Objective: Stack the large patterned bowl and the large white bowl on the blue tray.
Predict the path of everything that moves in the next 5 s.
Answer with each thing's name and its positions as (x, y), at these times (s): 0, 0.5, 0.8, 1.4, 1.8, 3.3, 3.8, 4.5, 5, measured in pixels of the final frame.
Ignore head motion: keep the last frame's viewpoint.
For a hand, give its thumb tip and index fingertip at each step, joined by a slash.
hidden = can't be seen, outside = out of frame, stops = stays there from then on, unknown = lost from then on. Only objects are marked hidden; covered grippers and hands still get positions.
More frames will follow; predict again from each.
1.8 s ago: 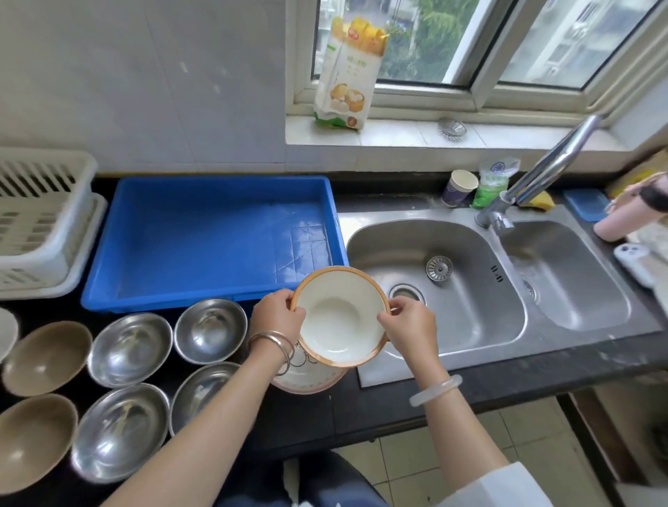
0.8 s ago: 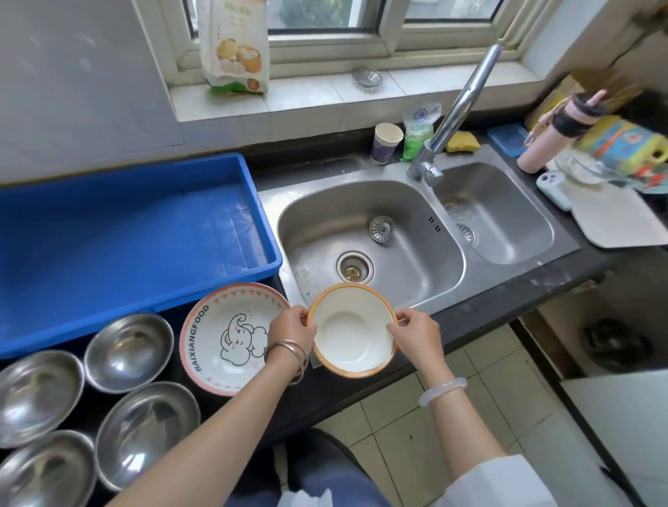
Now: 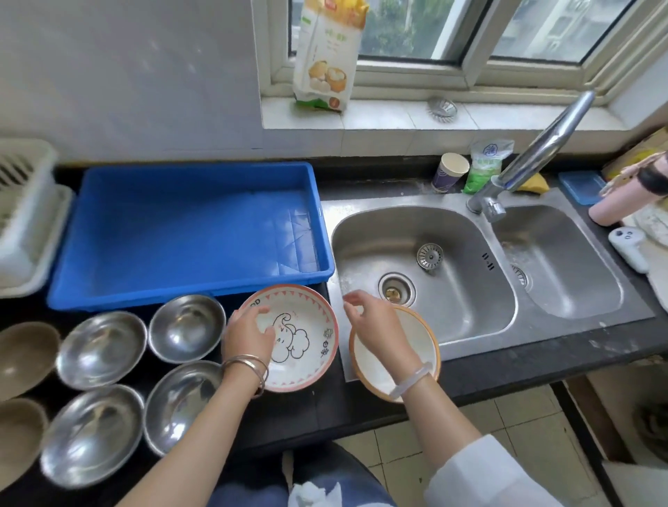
large white bowl with orange rim: (397, 353) (397, 353) (397, 353) (397, 353) (397, 353) (397, 353) (397, 353) (391, 351) (353, 313)
large elephant-patterned bowl: (288, 338) (281, 339) (268, 333) (165, 242) (147, 234) (147, 214) (135, 210) stops
left hand: (268, 325)/(266, 306) (243, 348)/(243, 327) (214, 331)/(220, 322) (129, 275)/(131, 256) (109, 261)/(121, 237) (119, 243)/(116, 233) (177, 272)/(180, 257) (360, 337)/(362, 323) (316, 299)/(315, 299)
right hand: (346, 301)/(343, 295) (328, 302)/(318, 302) (315, 296)/(304, 298) (228, 240)/(227, 225) (204, 239)/(206, 229) (179, 216)/(181, 217) (231, 239)/(223, 240) (428, 341)/(425, 327) (395, 299)/(394, 292)

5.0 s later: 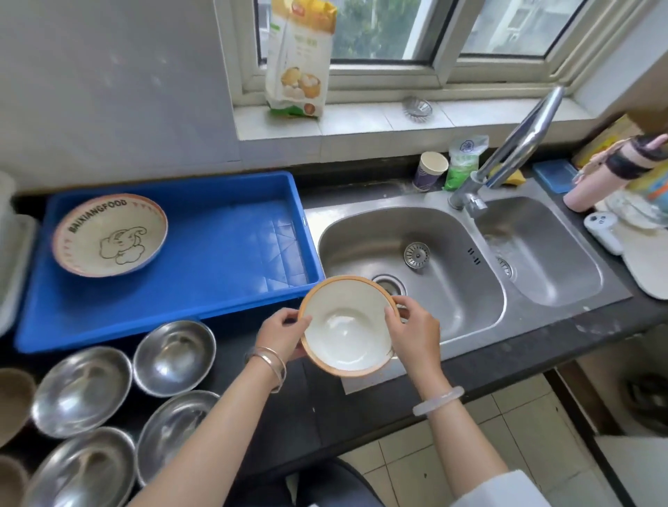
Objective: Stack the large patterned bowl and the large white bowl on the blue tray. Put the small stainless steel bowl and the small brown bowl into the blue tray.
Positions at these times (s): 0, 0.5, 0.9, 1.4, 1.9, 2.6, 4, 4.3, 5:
large white bowl with orange rim: (349, 326) (185, 263) (99, 221) (100, 225) (103, 227) stops
small stainless steel bowl: (174, 358) (174, 358) (174, 358) (174, 358) (174, 358) (174, 358) (218, 349) (213, 368) (216, 375)
small stainless steel bowl: (174, 432) (174, 432) (174, 432) (174, 432) (174, 432) (174, 432) (209, 399) (209, 405) (218, 382)
left hand: (308, 314)/(307, 314) (137, 279)/(137, 271) (57, 242)/(56, 234) (56, 245)/(62, 236) (59, 249)/(58, 235) (103, 350)/(105, 341) (170, 391)/(174, 375) (170, 382)/(176, 375) (187, 386)/(187, 374)
right hand: (389, 307)/(387, 300) (242, 242)/(243, 240) (152, 201)/(153, 202) (154, 212)/(149, 218) (145, 216)/(149, 209) (179, 289)/(177, 298) (255, 326)/(246, 334) (250, 340)/(246, 347) (243, 349)/(245, 358)

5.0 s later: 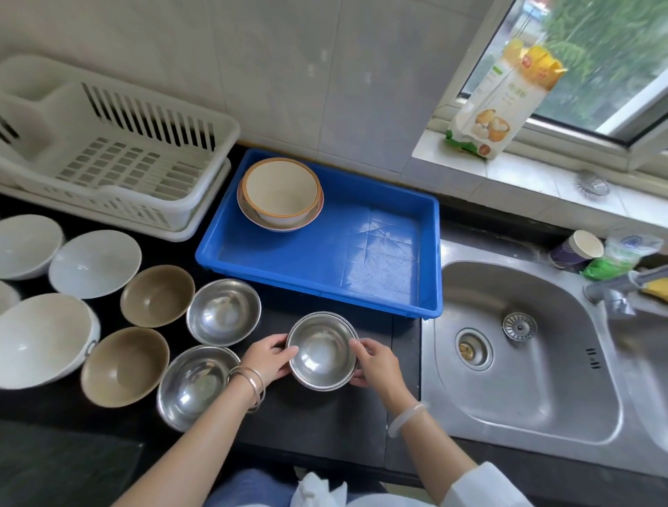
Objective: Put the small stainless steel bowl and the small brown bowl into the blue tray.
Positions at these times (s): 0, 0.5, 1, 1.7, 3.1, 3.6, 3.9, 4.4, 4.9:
small stainless steel bowl: (323, 351) (343, 285) (354, 238) (354, 219) (351, 204) stops
small stainless steel bowl: (320, 358) (346, 294) (354, 248) (352, 228) stops
small stainless steel bowl: (223, 312) (223, 312) (223, 312) (223, 312) (223, 312) (223, 312) (225, 312) (272, 319) (294, 308)
small stainless steel bowl: (195, 386) (195, 386) (195, 386) (195, 386) (195, 386) (195, 386) (195, 386) (226, 383) (266, 335)
left hand: (296, 349)/(296, 337) (315, 270)/(312, 269) (335, 237)/(336, 232) (340, 229)/(336, 219) (299, 255)/(301, 252) (204, 353)/(204, 336) (193, 356)/(196, 334) (200, 349)/(213, 347) (229, 326)/(238, 317)
right hand: (350, 341)/(346, 348) (378, 283)/(366, 291) (382, 240)/(371, 247) (377, 230)/(366, 233) (352, 248)/(342, 248) (264, 311)/(267, 305) (259, 313)/(255, 316) (306, 324)/(297, 325) (306, 327)/(300, 324)

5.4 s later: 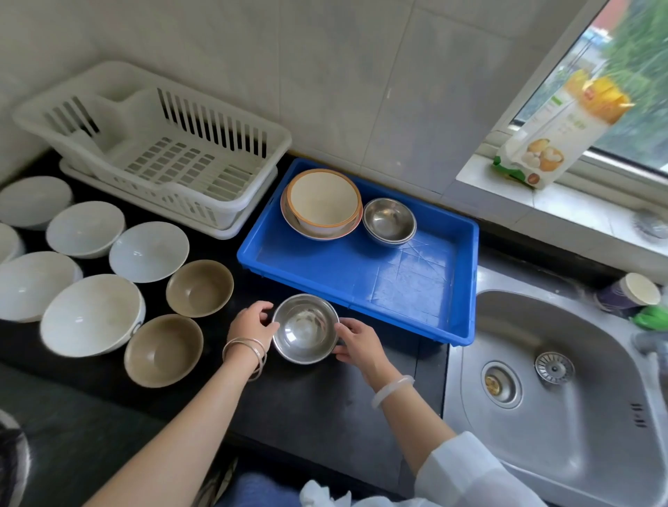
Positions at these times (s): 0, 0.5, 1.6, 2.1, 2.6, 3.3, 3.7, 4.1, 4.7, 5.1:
small stainless steel bowl: (306, 331) (321, 307) (438, 258) (443, 241) (445, 238) (446, 252) hidden hidden hidden hidden
small stainless steel bowl: (305, 328) (323, 303) (439, 255) (443, 239) stops
small brown bowl: (199, 289) (199, 289) (199, 289) (199, 289) (199, 289) (199, 289) (199, 289) (205, 287) (204, 327) (205, 342)
small brown bowl: (164, 350) (164, 350) (164, 350) (164, 350) (164, 350) (164, 350) (164, 350) (170, 349) (203, 365) (207, 348)
left hand: (274, 324)/(272, 308) (293, 290)/(298, 287) (417, 261)/(417, 254) (424, 251)/(425, 245) (423, 248)/(422, 242) (341, 269)/(342, 273) (189, 347)/(176, 333) (151, 379)/(129, 364) (157, 354)/(168, 348) (172, 358)/(174, 348)
right hand: (337, 323)/(331, 321) (352, 303)/(342, 302) (446, 280)/(443, 271) (449, 263)/(447, 256) (454, 256)/(448, 251) (392, 278)/(383, 277) (256, 297)/(253, 297) (227, 296)/(225, 292) (232, 317)/(228, 311) (234, 329)/(235, 319)

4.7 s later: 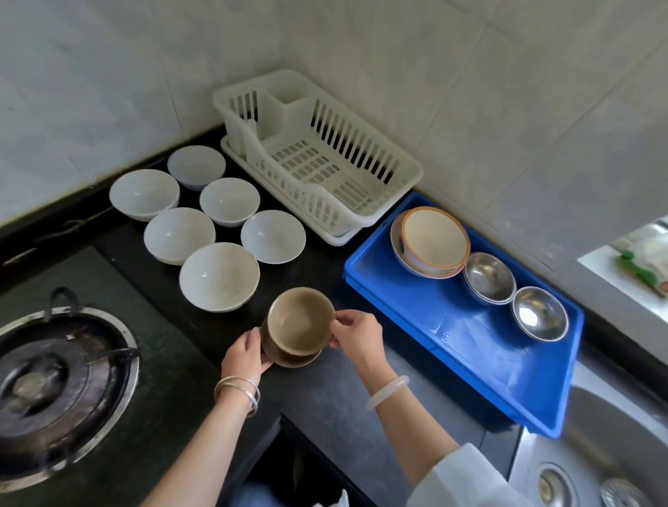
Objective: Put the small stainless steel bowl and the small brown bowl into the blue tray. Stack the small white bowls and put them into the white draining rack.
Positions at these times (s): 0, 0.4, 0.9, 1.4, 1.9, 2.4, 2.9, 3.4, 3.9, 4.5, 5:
small brown bowl: (301, 320) (294, 333) (306, 324) (386, 285) (475, 311) (428, 298) (438, 304) (444, 306) (508, 357) (538, 375) (543, 374)
small brown bowl: (286, 353) (294, 339) (306, 330) (383, 291) (466, 318) (417, 305) (428, 313) (431, 315) (492, 366) (515, 381) hidden
left hand: (258, 329)/(263, 327) (267, 337)/(267, 328) (278, 328)/(279, 317) (360, 280)/(360, 276) (447, 300)/(449, 301) (396, 285)/(401, 291) (410, 294)/(413, 298) (412, 293)/(420, 297) (475, 344)/(477, 340) (496, 363)/(499, 358) (493, 342)/(491, 335)
right hand: (331, 321)/(328, 313) (327, 332)/(329, 323) (332, 325)/(332, 312) (412, 294)/(406, 286) (492, 334)/(487, 326) (441, 319)/(439, 313) (452, 327)/(449, 318) (455, 326)/(453, 324) (527, 364)/(519, 351) (555, 372)/(541, 364) (551, 365)/(542, 361)

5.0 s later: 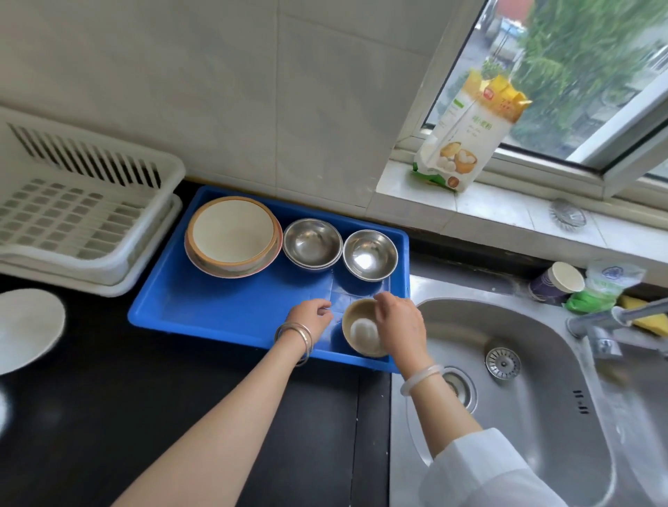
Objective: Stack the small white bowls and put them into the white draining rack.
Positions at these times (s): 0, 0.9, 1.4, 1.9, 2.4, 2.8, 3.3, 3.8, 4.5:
small brown bowl: (365, 327) (287, 344) (287, 344) (287, 344) (287, 344) (287, 344) hidden hidden hidden
small white bowl: (27, 329) (43, 325) (15, 308) outside outside outside outside (46, 183) (39, 176)
small white bowl: hidden outside outside outside outside outside (8, 236) (69, 211) (61, 203)
left hand: (327, 312)/(328, 302) outside outside outside outside outside outside outside outside
right hand: (384, 305)/(379, 303) (55, 329)/(71, 323) (30, 315)/(27, 312) outside outside outside outside (49, 184)/(66, 183) (46, 169)/(59, 178)

